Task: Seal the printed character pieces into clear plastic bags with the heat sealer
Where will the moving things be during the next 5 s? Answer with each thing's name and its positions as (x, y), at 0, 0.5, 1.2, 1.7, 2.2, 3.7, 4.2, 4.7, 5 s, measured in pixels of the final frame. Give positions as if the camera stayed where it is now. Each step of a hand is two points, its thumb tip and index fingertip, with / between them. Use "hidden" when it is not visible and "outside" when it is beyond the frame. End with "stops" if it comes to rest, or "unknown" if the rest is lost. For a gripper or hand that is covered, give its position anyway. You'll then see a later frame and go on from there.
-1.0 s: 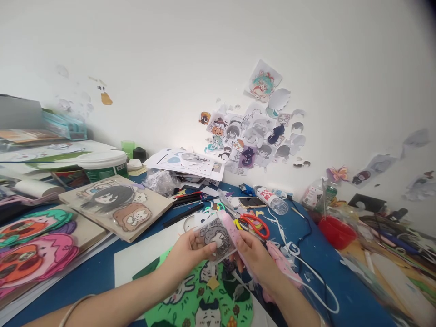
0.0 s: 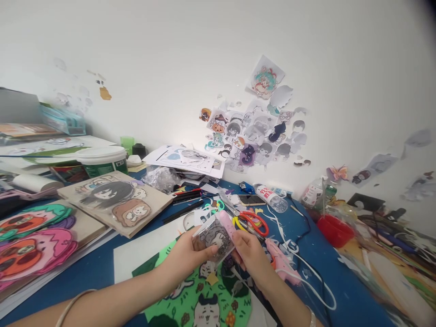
left hand: (223, 245)/(219, 236) (223, 245)/(220, 233) (223, 245)/(220, 230) (224, 247)/(221, 233) (222, 248)/(220, 235) (221, 243)/(220, 231) (223, 241)/(221, 229) (224, 240)/(224, 245) (224, 245)/(226, 240)

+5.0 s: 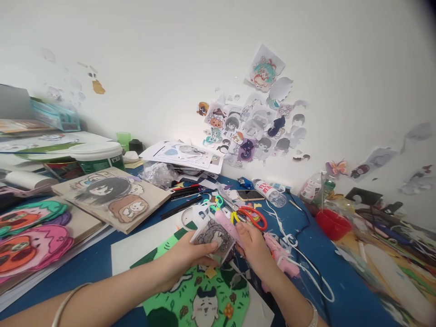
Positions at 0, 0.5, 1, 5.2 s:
pink handheld heat sealer: (232, 229) (228, 236) (228, 240) (235, 237)
clear bag with gray-haired character print: (213, 238) (204, 235) (200, 236) hidden
left hand: (222, 240)/(224, 234) (218, 240)/(216, 224) (213, 247)/(210, 235) unknown
right hand: (237, 220)/(240, 241) (228, 234)/(237, 243) (223, 253)/(232, 237) (232, 230)/(231, 244)

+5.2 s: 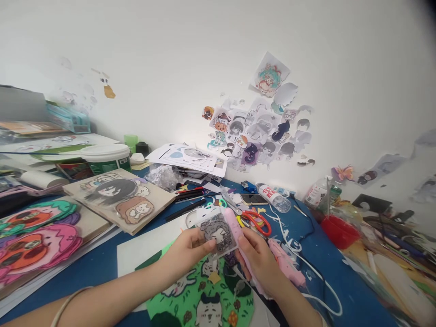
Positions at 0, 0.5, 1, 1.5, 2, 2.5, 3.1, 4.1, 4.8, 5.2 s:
pink handheld heat sealer: (240, 242) (240, 241) (240, 241) (250, 237) (244, 238) (246, 234) (274, 236) (277, 230) (252, 224) (238, 231)
clear bag with gray-haired character print: hidden (214, 226) (214, 224) (225, 214) (219, 217) (222, 215) (262, 191) (264, 190) (229, 208) (211, 221)
right hand: (237, 235)/(236, 249) (238, 234)/(238, 249) (237, 234)/(232, 240) (244, 227)/(242, 237) (241, 229)/(237, 238) (244, 227)/(242, 239) (277, 208)/(269, 216) (279, 208)/(272, 209) (252, 221)/(246, 225) (236, 238)/(234, 228)

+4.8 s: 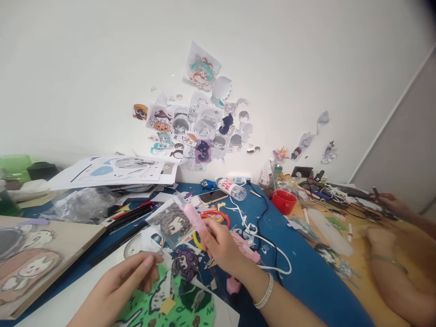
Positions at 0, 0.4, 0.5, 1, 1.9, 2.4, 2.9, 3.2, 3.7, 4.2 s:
pink handheld heat sealer: (202, 231) (188, 245) (184, 253) (182, 262) (188, 255) (185, 262) stops
clear bag with gray-haired character print: (172, 223) (152, 247) (146, 245) (155, 253) (157, 252) (161, 252) (158, 253) (160, 254) (161, 255) (163, 256)
left hand: (156, 257)/(160, 265) (146, 249)/(141, 229) (148, 257)/(145, 230) (155, 271)/(161, 252) (148, 270)/(156, 267) (150, 275)/(154, 276) unknown
right hand: (201, 229)/(198, 234) (184, 255)/(186, 242) (178, 268)/(183, 248) (174, 279)/(181, 258) (192, 257)/(199, 252) (185, 263)/(196, 257) (185, 262)/(197, 257) (187, 262)/(198, 258) (189, 261)/(198, 259) (193, 262)/(200, 260)

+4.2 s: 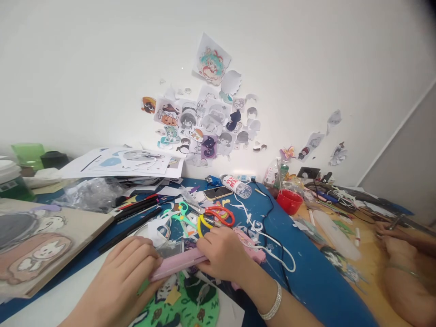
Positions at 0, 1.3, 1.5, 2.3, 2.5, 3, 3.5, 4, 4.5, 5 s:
pink handheld heat sealer: (191, 258) (189, 260) (189, 260) (189, 260) (189, 260) (189, 260) (189, 259) (188, 260) (188, 259) (185, 265)
left hand: (159, 268)/(158, 272) (159, 268)/(164, 273) (158, 267)/(164, 272) (157, 268)/(163, 272) (156, 268)/(162, 272) (159, 269)/(163, 269) (158, 269)/(162, 268) (159, 269)/(163, 267) (164, 269)/(175, 253) (170, 276)/(177, 250)
right hand: (197, 256)/(204, 254) (198, 257)/(204, 256) (197, 257)/(204, 255) (197, 258)/(203, 256) (197, 258)/(204, 256) (198, 257)/(203, 255) (198, 258)/(203, 255) (197, 259)/(202, 256) (197, 258)/(202, 254) (194, 264)/(199, 260)

